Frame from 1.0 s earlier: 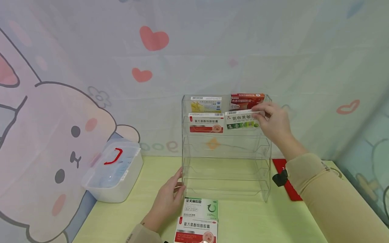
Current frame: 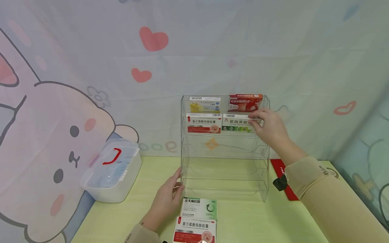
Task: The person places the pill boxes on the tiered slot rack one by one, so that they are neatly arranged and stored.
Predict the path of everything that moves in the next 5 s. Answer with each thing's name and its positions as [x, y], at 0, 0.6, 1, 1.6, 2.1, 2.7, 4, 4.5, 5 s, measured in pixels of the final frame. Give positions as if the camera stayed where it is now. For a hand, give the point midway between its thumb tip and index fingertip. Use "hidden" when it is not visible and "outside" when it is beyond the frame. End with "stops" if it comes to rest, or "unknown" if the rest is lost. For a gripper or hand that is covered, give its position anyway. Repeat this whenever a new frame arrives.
right hand: [244, 120] [242, 121] [234, 133] [223, 166] [212, 189] [208, 199] [210, 201] [211, 202] [213, 198]

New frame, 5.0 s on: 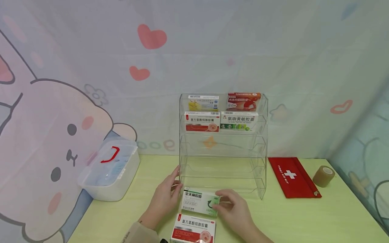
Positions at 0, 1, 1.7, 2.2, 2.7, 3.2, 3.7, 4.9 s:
white and pale green pill box: [201, 202] [214, 167] [214, 140] [211, 136] [204, 141] [201, 143] stops
right hand: [211, 196] [225, 168] [225, 140] [220, 136] [214, 138] [211, 141] [210, 143] [211, 150]

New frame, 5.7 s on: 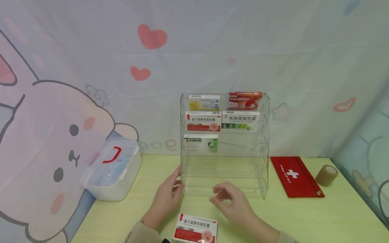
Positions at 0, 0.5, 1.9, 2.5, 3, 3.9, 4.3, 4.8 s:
red and white pill box: [196, 229] [196, 229] [196, 229] [198, 231] [205, 219] [231, 173] [239, 150] [247, 133]
right hand: [209, 190] [207, 206] [204, 224] [207, 218] [213, 207] [240, 168] [249, 149] [256, 133]

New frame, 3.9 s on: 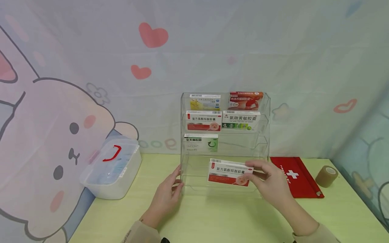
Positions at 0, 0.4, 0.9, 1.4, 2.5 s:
red and white pill box: [230, 173] [239, 150] [248, 133] [245, 133] [242, 142]
right hand: [240, 167] [249, 149] [256, 133] [252, 130] [248, 138]

